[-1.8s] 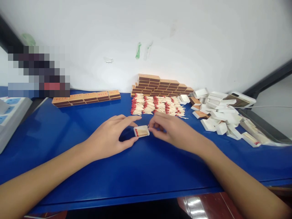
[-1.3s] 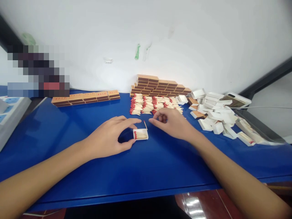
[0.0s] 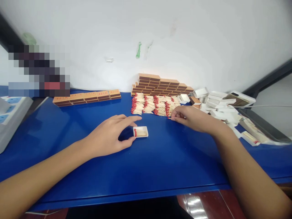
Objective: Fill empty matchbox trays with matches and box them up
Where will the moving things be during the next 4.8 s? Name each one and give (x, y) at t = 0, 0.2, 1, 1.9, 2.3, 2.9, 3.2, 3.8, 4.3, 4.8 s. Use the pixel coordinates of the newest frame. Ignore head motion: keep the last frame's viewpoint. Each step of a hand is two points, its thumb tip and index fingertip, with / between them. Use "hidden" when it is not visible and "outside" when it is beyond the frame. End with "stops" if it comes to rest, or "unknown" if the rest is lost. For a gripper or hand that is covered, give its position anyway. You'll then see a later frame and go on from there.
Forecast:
red-tipped match: (172, 119) (160, 121) hidden hidden hidden hidden hidden hidden hidden hidden
red-tipped match: hidden hidden (185, 112) (142, 132) (143, 135) hidden hidden hidden hidden hidden
red-tipped match: hidden hidden hidden hidden hidden (182, 114) (181, 115) (152, 125) (142, 133) hidden
right hand: (171, 118)/(174, 121) (160, 120)/(163, 124) (181, 113)/(186, 115) (142, 132)/(145, 134) (146, 132)/(146, 133) (184, 114)/(183, 116) (181, 116)/(182, 117) (155, 124)/(157, 126) (144, 132)/(143, 134) (183, 113)/(182, 115)

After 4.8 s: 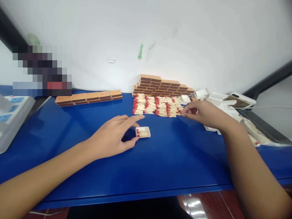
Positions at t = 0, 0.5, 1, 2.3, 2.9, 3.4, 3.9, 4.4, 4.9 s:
red-tipped match: hidden hidden hidden hidden hidden (181, 115) (181, 115) (182, 116) (154, 127)
right hand: (184, 114)/(183, 116) (183, 116)/(183, 118) (182, 117)/(183, 119) (167, 118)/(167, 120) (183, 116)/(184, 118) (178, 115)/(182, 116) (178, 115)/(180, 115) (179, 116)/(185, 119) (156, 126)/(160, 128)

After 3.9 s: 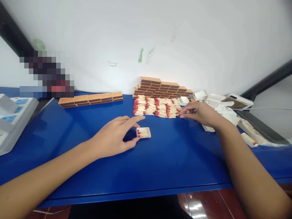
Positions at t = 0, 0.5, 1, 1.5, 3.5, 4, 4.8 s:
red-tipped match: (181, 116) (182, 117) (154, 127) (144, 133) hidden hidden hidden
red-tipped match: hidden hidden hidden hidden (181, 116) (181, 117) (152, 126)
right hand: (178, 116)/(180, 116) (178, 117)/(185, 120) (156, 126)/(160, 129) (144, 134)/(146, 134) unknown

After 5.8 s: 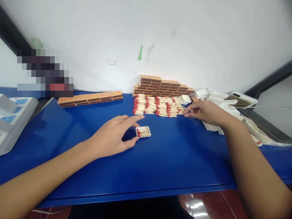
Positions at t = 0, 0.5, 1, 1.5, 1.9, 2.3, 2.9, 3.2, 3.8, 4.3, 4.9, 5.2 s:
red-tipped match: (183, 114) (182, 114) (182, 114) (156, 125) (145, 131) hidden hidden hidden hidden hidden hidden hidden
red-tipped match: hidden hidden hidden hidden hidden hidden (173, 117) (173, 117) (163, 119) (145, 130) stops
right hand: (183, 114)/(185, 116) (180, 114)/(184, 117) (179, 114)/(184, 117) (159, 124)/(161, 126) (147, 131)/(147, 132) (171, 115)/(173, 118) (174, 118)/(175, 120) (174, 118)/(175, 120) (163, 121)/(167, 123) (147, 130)/(148, 131) (148, 128)/(149, 130) (149, 128)/(150, 131)

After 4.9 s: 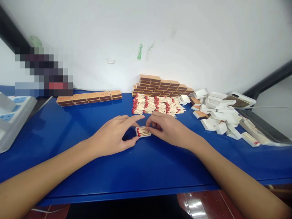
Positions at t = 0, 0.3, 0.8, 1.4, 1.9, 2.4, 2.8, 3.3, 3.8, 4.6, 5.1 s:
left hand: (137, 137)/(144, 118) (137, 137)/(145, 118) (137, 136)/(144, 118) (137, 137)/(144, 118) (136, 136)/(144, 118) (137, 137)/(144, 119) (137, 137)/(145, 119) (137, 136)/(141, 135) (136, 135)/(142, 132) (135, 136)/(144, 124) (136, 136)/(144, 121)
right hand: (147, 128)/(148, 129) (148, 127)/(148, 130) (145, 127)/(150, 128) (148, 127)/(146, 129) (146, 133)/(148, 134) (143, 133)/(148, 135) (144, 131)/(147, 133) (174, 117)/(176, 116) (172, 117)/(173, 116) (170, 118)/(173, 120) (170, 118)/(171, 119)

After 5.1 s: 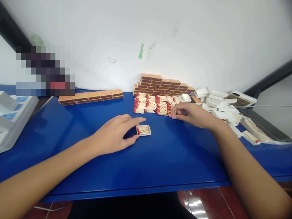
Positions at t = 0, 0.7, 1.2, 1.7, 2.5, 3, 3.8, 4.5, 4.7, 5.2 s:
red-tipped match: (172, 116) (150, 123) hidden hidden hidden hidden hidden hidden hidden hidden
red-tipped match: hidden hidden hidden (173, 115) (172, 116) (146, 129) (146, 130) (145, 131) stops
left hand: (137, 134)/(145, 120) (138, 134)/(146, 117) (138, 134)/(144, 129) (138, 134)/(143, 130) (137, 135)/(145, 121) (139, 135)/(147, 117) (139, 135)/(148, 117) (139, 136)/(147, 117) (140, 136)/(147, 118) (139, 137)/(146, 120)
right hand: (171, 116)/(172, 118) (152, 122)/(154, 125) (163, 113)/(165, 116) (173, 116)/(172, 117) (174, 117)/(175, 119) (153, 127)/(152, 128) (152, 129)/(151, 130) (147, 131)/(147, 132) (146, 132)/(147, 132) (146, 133)/(146, 135)

